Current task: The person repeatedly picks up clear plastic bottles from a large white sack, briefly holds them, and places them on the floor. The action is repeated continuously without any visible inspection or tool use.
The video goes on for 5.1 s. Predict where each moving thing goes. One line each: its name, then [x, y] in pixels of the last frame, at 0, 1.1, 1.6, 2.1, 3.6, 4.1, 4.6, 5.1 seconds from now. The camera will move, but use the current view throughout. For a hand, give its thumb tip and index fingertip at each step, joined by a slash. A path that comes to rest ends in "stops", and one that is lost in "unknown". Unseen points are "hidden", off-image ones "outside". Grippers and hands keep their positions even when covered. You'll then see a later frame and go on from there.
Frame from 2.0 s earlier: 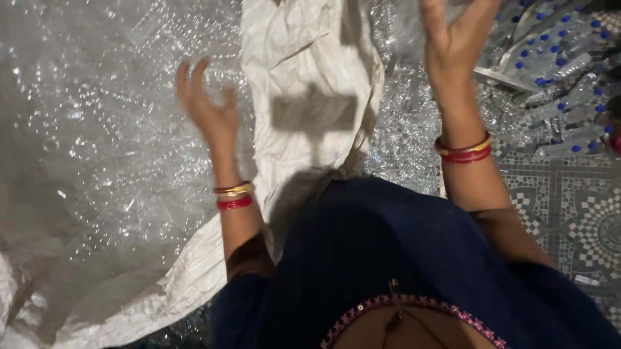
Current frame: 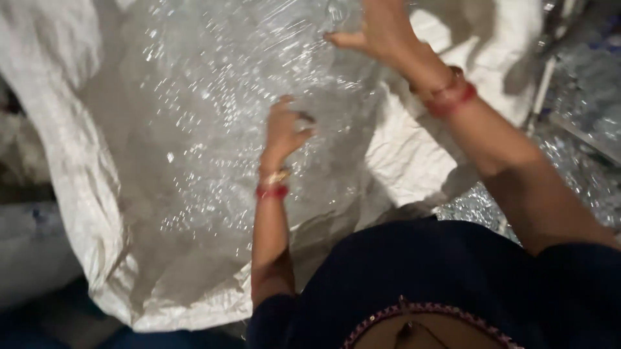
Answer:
bunch of clear plastic bottles: [310, 111] [589, 122] [548, 127] [611, 98] hidden hidden hidden hidden
bunch of clear plastic bottles: hidden hidden hidden hidden hidden [394, 48] [614, 125] [596, 108]
bunch of clear plastic bottles: hidden hidden hidden hidden hidden hidden [406, 85] [566, 195]
left hand: [316, 135]/[314, 122] [579, 178]/[615, 102] [559, 170]/[555, 146] [464, 159]/[477, 137] [239, 76]/[244, 79] outside [399, 144]/[418, 59] [532, 245]/[594, 189]

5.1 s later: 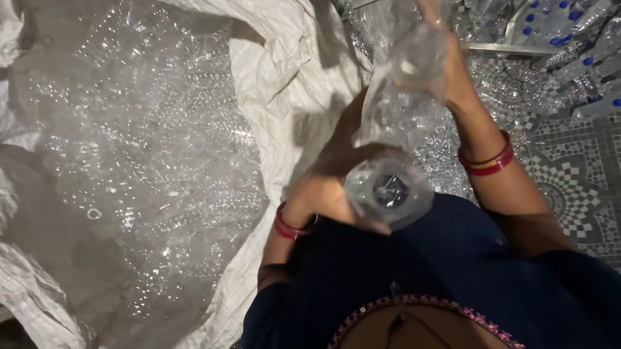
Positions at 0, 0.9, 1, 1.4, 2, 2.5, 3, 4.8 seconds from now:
bunch of clear plastic bottles: [417, 58] [397, 69] [414, 78] [408, 69] [403, 60] [407, 48] [401, 38] hidden
left hand: [391, 226]/[402, 157] [430, 125]/[386, 68] [425, 134]/[397, 75] [407, 152]/[375, 62] [412, 142]/[365, 53] [303, 136]/[265, 106] [274, 155]/[245, 142] [184, 179]/[173, 178]
right hand: [391, 86]/[398, 51] [400, 139]/[410, 102] [397, 142]/[440, 99] [400, 124]/[456, 77] [385, 108]/[446, 52] [380, 81]/[444, 19] [381, 68]/[438, 3] unknown

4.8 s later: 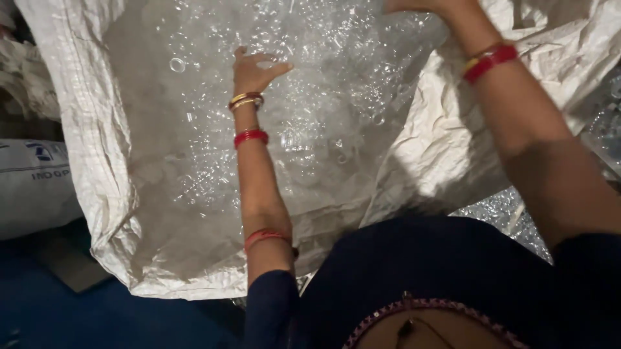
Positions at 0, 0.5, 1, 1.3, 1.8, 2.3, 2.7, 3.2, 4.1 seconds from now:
bunch of clear plastic bottles: hidden [313, 120] [483, 199] [563, 234] [564, 247] outside outside outside outside
bunch of clear plastic bottles: hidden hidden [614, 224] outside outside hidden hidden hidden hidden
left hand: [290, 68]/[274, 59] [305, 106]/[308, 85] [441, 257]/[506, 185] [529, 291]/[583, 237] [523, 296]/[588, 250] [599, 241]/outside [567, 254]/outside [557, 246]/[619, 173] [599, 252]/outside

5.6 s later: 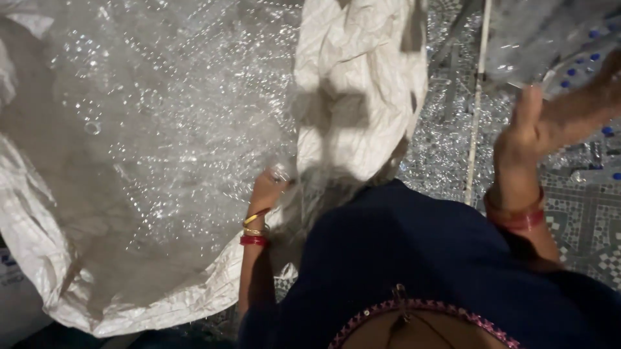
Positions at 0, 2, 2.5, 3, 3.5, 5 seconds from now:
bunch of clear plastic bottles: hidden [203, 163] [293, 85] [468, 113] [498, 120] [530, 14]
bunch of clear plastic bottles: hidden hidden [387, 66] [564, 67] [531, 40] hidden
left hand: [287, 182]/[281, 172] [215, 181]/[210, 163] [314, 160]/[319, 106] [475, 179]/[484, 123] [483, 200]/[499, 144] [284, 202]/[253, 170]

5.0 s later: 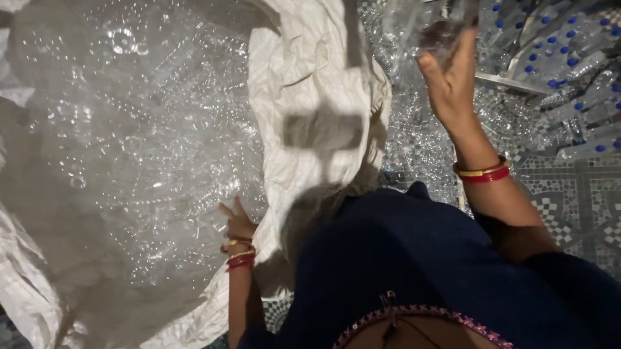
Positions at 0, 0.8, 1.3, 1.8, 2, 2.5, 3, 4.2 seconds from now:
bunch of clear plastic bottles: hidden hidden [210, 216] [181, 257] [185, 258] [174, 243] [324, 204] [343, 185]
left hand: [267, 221]/[235, 196] [258, 186]/[235, 175] [217, 219]/[205, 199] [177, 287]/[172, 250] [185, 282]/[177, 248] [174, 263]/[166, 228] [311, 280]/[330, 184] [337, 251]/[333, 161]
right hand: [423, 57]/[453, 17] [259, 117]/[265, 116] [226, 108]/[198, 75] [184, 173]/[183, 150] [199, 199]/[196, 176] [179, 185]/[182, 171] [381, 237]/[383, 208] [385, 116]/[438, 64]

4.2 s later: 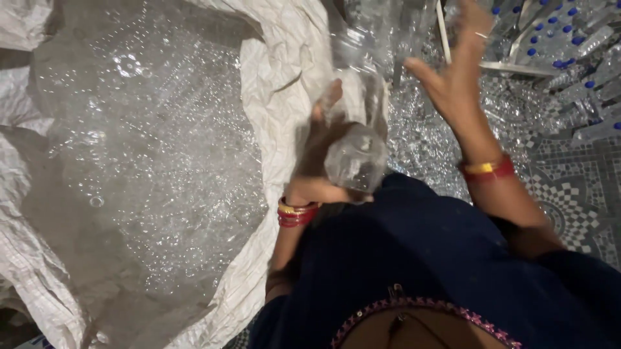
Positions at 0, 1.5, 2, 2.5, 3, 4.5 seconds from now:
bunch of clear plastic bottles: [356, 131] [418, 43] [440, 29] [449, 30] hidden hidden
left hand: [357, 200]/[343, 107] [318, 102]/[301, 66] [253, 236]/[211, 213] [274, 228]/[240, 204] [251, 225]/[231, 213] [312, 227]/[281, 185]
right hand: [393, 65]/outside [409, 61]/[436, 1] [433, 65]/outside [424, 78]/[502, 17] [308, 139]/[309, 131] [447, 65]/[472, 8]

